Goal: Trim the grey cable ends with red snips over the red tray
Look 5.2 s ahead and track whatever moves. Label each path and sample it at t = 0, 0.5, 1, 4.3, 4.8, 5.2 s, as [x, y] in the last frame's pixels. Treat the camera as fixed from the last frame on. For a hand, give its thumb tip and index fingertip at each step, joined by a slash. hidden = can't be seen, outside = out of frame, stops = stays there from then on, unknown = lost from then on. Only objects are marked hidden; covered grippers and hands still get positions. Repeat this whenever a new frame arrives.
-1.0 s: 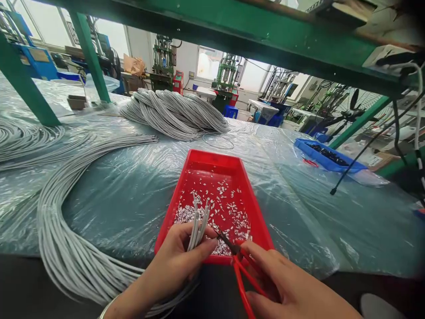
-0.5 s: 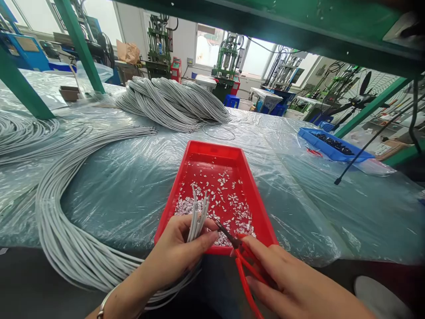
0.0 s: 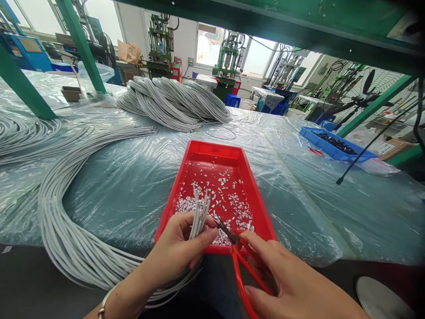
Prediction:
long bundle of grey cables: [60, 234] [62, 229] [62, 228] hidden hidden [48, 262]
right hand: [246, 287]/[241, 270] [252, 298]/[241, 265] [251, 266]/[234, 247] unknown

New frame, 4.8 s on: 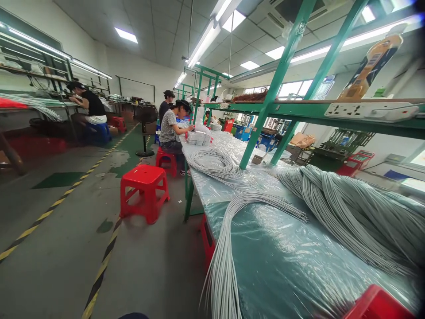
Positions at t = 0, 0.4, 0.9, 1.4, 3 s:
long bundle of grey cables: hidden [251, 278] [286, 283] [288, 281] [293, 288]

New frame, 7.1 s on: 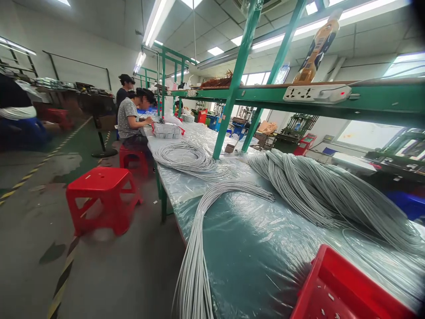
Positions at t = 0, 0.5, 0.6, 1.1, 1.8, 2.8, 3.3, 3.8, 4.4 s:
long bundle of grey cables: hidden hidden hidden [222, 278] [240, 281] [250, 285] [251, 280] [243, 275] [243, 298]

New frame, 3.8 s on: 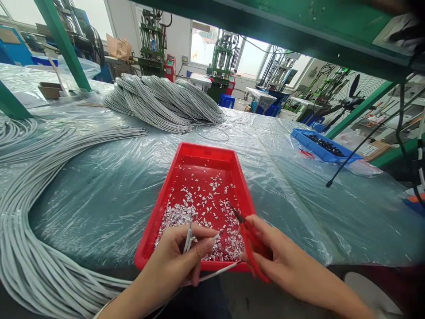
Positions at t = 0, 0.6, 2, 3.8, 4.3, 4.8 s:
red-handled snips: [248, 236] [260, 246] [243, 260] hidden hidden [224, 206]
long bundle of grey cables: [21, 250] outside outside hidden hidden outside
left hand: [213, 238]/[216, 242] [165, 244]/[193, 244] [199, 259]/[198, 285] unknown
right hand: [244, 247]/[239, 238] [257, 259]/[246, 219] [245, 276]/[229, 255] unknown

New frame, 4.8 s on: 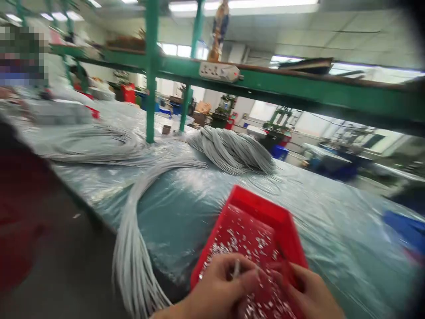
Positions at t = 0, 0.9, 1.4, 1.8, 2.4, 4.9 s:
red-handled snips: [287, 276] [310, 302] [311, 303] [317, 316] outside hidden
long bundle of grey cables: [131, 253] [164, 234] [167, 230] [166, 231] [167, 231] [152, 241]
left hand: [264, 274]/[260, 279] [282, 296]/[264, 296] [282, 287]/[263, 285] [274, 277]/[267, 271] [285, 301]/[278, 303] [257, 317]/outside
right hand: [267, 269]/[266, 273] [277, 293]/[298, 279] [275, 287]/[294, 273] outside/[301, 287] outside unknown

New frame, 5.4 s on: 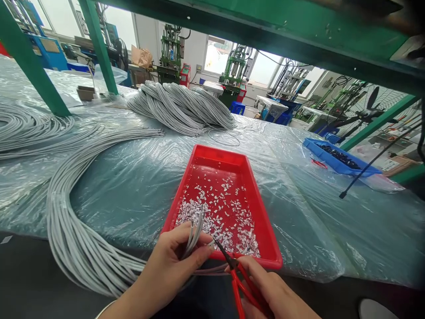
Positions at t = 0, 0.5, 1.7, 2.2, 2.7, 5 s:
red-handled snips: hidden [238, 271] [237, 224] [244, 226] [240, 227] [240, 256]
long bundle of grey cables: [68, 236] [61, 240] [58, 230] [80, 219] [187, 282] [72, 228]
left hand: [214, 248]/[212, 247] [202, 247]/[207, 261] [215, 240]/[213, 244] [213, 240]/[207, 242] [210, 238]/[196, 237] [217, 229]/[214, 231]

